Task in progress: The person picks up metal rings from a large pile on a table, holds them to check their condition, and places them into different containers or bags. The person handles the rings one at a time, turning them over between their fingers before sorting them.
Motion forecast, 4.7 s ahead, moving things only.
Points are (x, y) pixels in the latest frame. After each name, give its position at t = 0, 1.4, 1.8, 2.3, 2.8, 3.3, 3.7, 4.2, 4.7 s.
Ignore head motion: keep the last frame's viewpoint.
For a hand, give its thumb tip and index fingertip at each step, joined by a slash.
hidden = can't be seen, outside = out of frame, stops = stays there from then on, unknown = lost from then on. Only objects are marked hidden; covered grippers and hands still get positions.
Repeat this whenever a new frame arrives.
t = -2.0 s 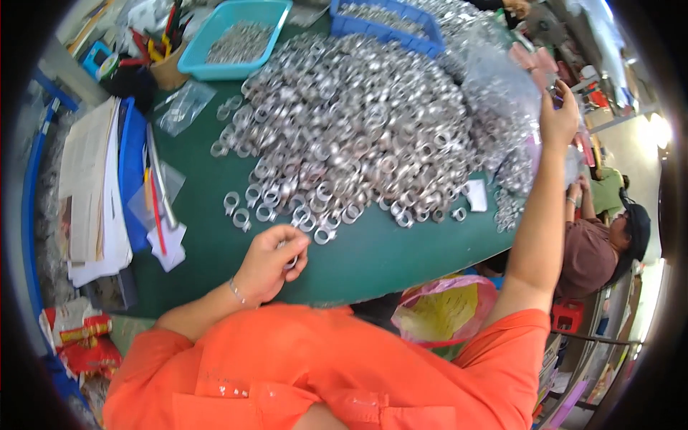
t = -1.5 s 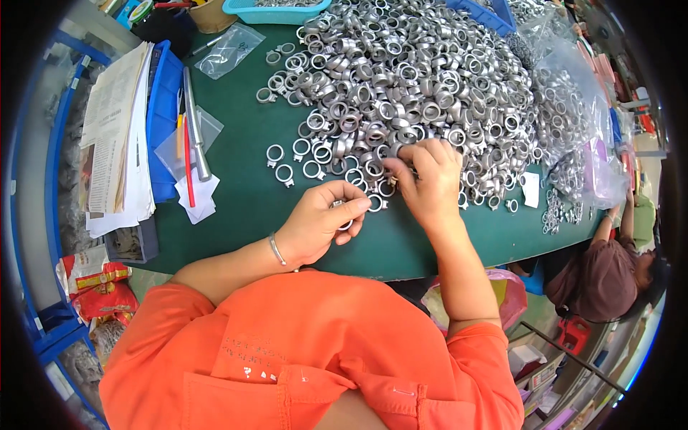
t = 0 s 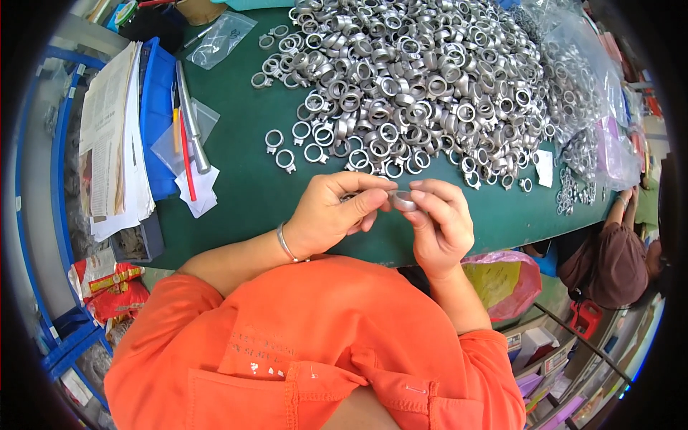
bunch of silver metal rings: (350, 198) (361, 190) (361, 181) (357, 192) (356, 181) (361, 197) (356, 193) (357, 188) (357, 200)
silver metal ring: (402, 200) (406, 184) (398, 197) hidden hidden hidden hidden hidden hidden
silver metal ring: hidden hidden hidden hidden (395, 177) (406, 190) (402, 191) (407, 193) hidden
left hand: (380, 195)/(392, 193) (386, 194)/(388, 188) (385, 183)/(389, 180) (375, 176)/(377, 181) (382, 175)/(388, 179) (388, 202)/(392, 194) (388, 201)/(387, 192) (383, 187)/(387, 186) (377, 188)/(384, 189)
right hand: (407, 204)/(414, 193) (397, 199)/(409, 169) (393, 198)/(406, 185) (418, 107)/(422, 96) (398, 183)/(402, 177) (401, 209)/(426, 176) (395, 209)/(427, 177) (408, 211)/(444, 189) (412, 130)/(413, 125)

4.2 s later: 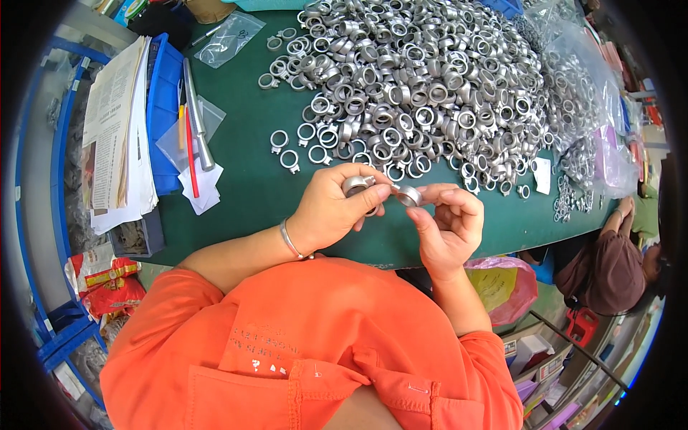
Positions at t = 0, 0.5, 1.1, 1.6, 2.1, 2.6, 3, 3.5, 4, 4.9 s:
bunch of silver metal rings: (359, 190) (358, 202) (354, 189) (356, 195) (358, 200) (350, 200) (353, 194) (356, 201) stops
silver metal ring: hidden hidden (396, 181) (402, 186) (393, 197) hidden hidden hidden hidden hidden
silver metal ring: hidden hidden hidden hidden hidden (388, 142) (395, 182) (401, 191) hidden hidden
left hand: (384, 190)/(388, 189) (379, 191)/(385, 192) (382, 196)/(386, 192) (386, 204)/(389, 196) (381, 190)/(388, 190) (366, 180)/(371, 183) (383, 201)/(387, 196) (377, 191)/(378, 194) (368, 181)/(373, 189) (383, 194)/(384, 196)
right hand: (408, 214)/(443, 193) (413, 136)/(414, 131) (410, 187)/(406, 177) (400, 206)/(425, 176) (386, 219)/(396, 213) (393, 148)/(396, 147) (400, 193)/(402, 179) (398, 202)/(413, 179) (404, 170)/(404, 158) (412, 190)/(407, 177)

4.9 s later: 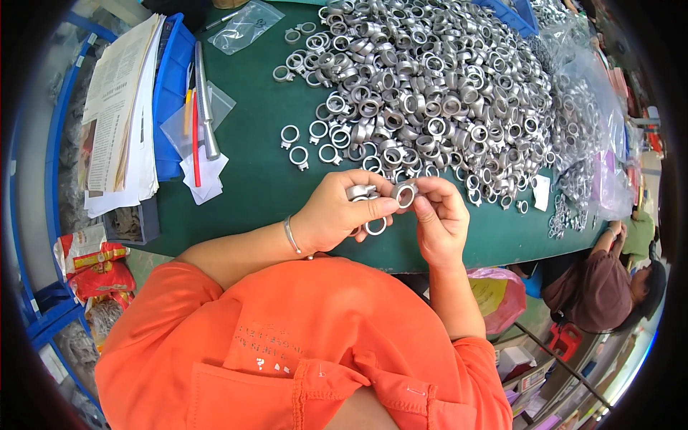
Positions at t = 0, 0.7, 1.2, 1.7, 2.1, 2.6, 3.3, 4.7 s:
bunch of silver metal rings: (365, 206) (362, 214) (361, 223) (366, 202) (364, 202) (356, 178) (374, 158) (382, 199)
silver metal ring: (404, 195) (420, 205) hidden hidden hidden hidden hidden hidden
silver metal ring: hidden hidden hidden (406, 190) (408, 196) (417, 195) (422, 190) (422, 200)
left hand: (393, 199)/(393, 201) (383, 190)/(387, 203) (381, 201)/(387, 207) (388, 191)/(392, 190) (394, 208)/(392, 205) (374, 164)/(374, 159) (394, 149)/(394, 145) (407, 200)/(407, 194)
right hand: (421, 198)/(417, 185) (419, 203)/(420, 194) (410, 137)/(414, 130) (402, 202)/(406, 194) (401, 215)/(420, 196) (416, 202)/(419, 172) (437, 206)/(422, 147) (423, 209)/(438, 150)

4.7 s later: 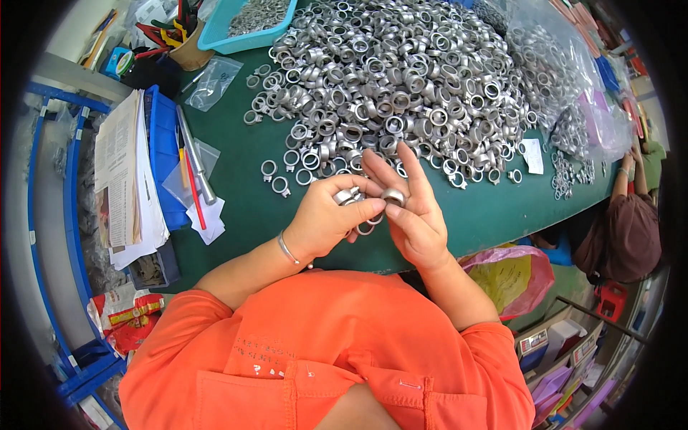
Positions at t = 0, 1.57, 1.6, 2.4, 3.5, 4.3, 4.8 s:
bunch of silver metal rings: (356, 205) (353, 211) (353, 211) (355, 204) (464, 275) hidden hidden
silver metal ring: hidden hidden hidden hidden hidden (427, 190) (408, 208)
left hand: (379, 201)/(380, 196) (370, 188)/(376, 188) (369, 187)/(375, 187) (382, 194)/(382, 185) (311, 159)/(300, 123) (367, 206)/(367, 201) (396, 222)/(399, 214)
right hand: (394, 205)/(397, 146) (381, 209)/(383, 192) (380, 209)/(383, 193) (403, 192)/(386, 172) (492, 281)/(477, 281) (423, 202)/(426, 196) (414, 211)/(412, 192)

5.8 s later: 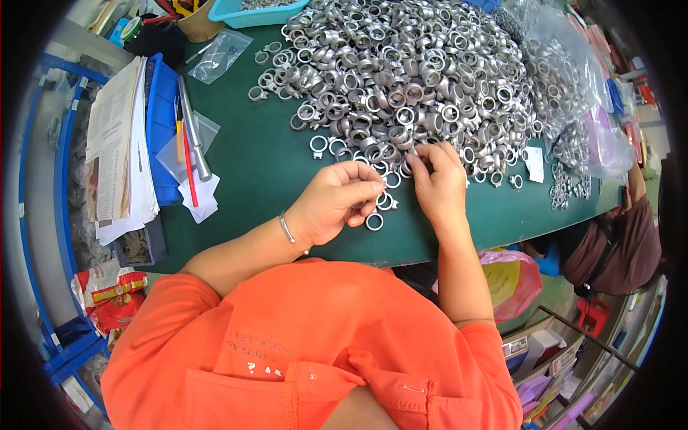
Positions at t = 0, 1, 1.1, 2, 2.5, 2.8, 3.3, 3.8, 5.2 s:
silver metal ring: hidden (397, 197) (398, 197) (399, 197) (403, 201) (400, 197) (399, 198) (399, 200) (382, 201)
left hand: (376, 183)/(382, 184) (388, 191)/(394, 199) (386, 189)/(395, 202) (381, 182)/(381, 190) (391, 200)/(387, 199) (381, 183)/(381, 189) (382, 181)/(379, 189) (382, 186)/(382, 192) (383, 202)/(386, 196)
right hand: (415, 157)/(420, 152) (397, 211)/(397, 183) (399, 211)/(394, 185) (395, 212)/(403, 181) (400, 217)/(409, 189) (406, 211)/(408, 182) (407, 206)/(401, 188) (406, 207)/(403, 187) (422, 181)/(419, 174)

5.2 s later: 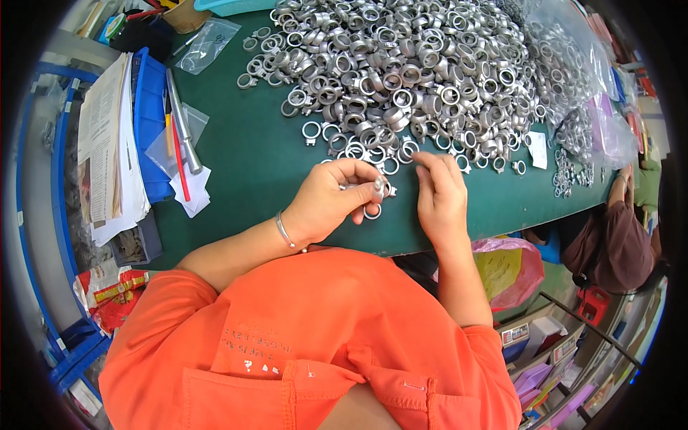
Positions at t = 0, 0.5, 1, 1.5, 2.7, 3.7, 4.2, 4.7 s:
silver metal ring: hidden (399, 180) (404, 191) (421, 184) (405, 196) hidden hidden hidden
silver metal ring: hidden hidden hidden hidden hidden (365, 177) (397, 184) (379, 187)
left hand: (380, 190)/(383, 183) (393, 191)/(393, 185) (390, 203)/(391, 193) (376, 174)/(382, 181) (389, 199)/(390, 187) (371, 180)/(371, 174) (383, 190)/(382, 180) (379, 190)/(377, 191)
right hand: (421, 167)/(419, 159) (404, 191)/(404, 187) (414, 187)/(405, 173) (423, 200)/(437, 171) (409, 209)/(433, 177) (464, 138)/(462, 129) (402, 194)/(410, 187) (414, 171)/(414, 164)

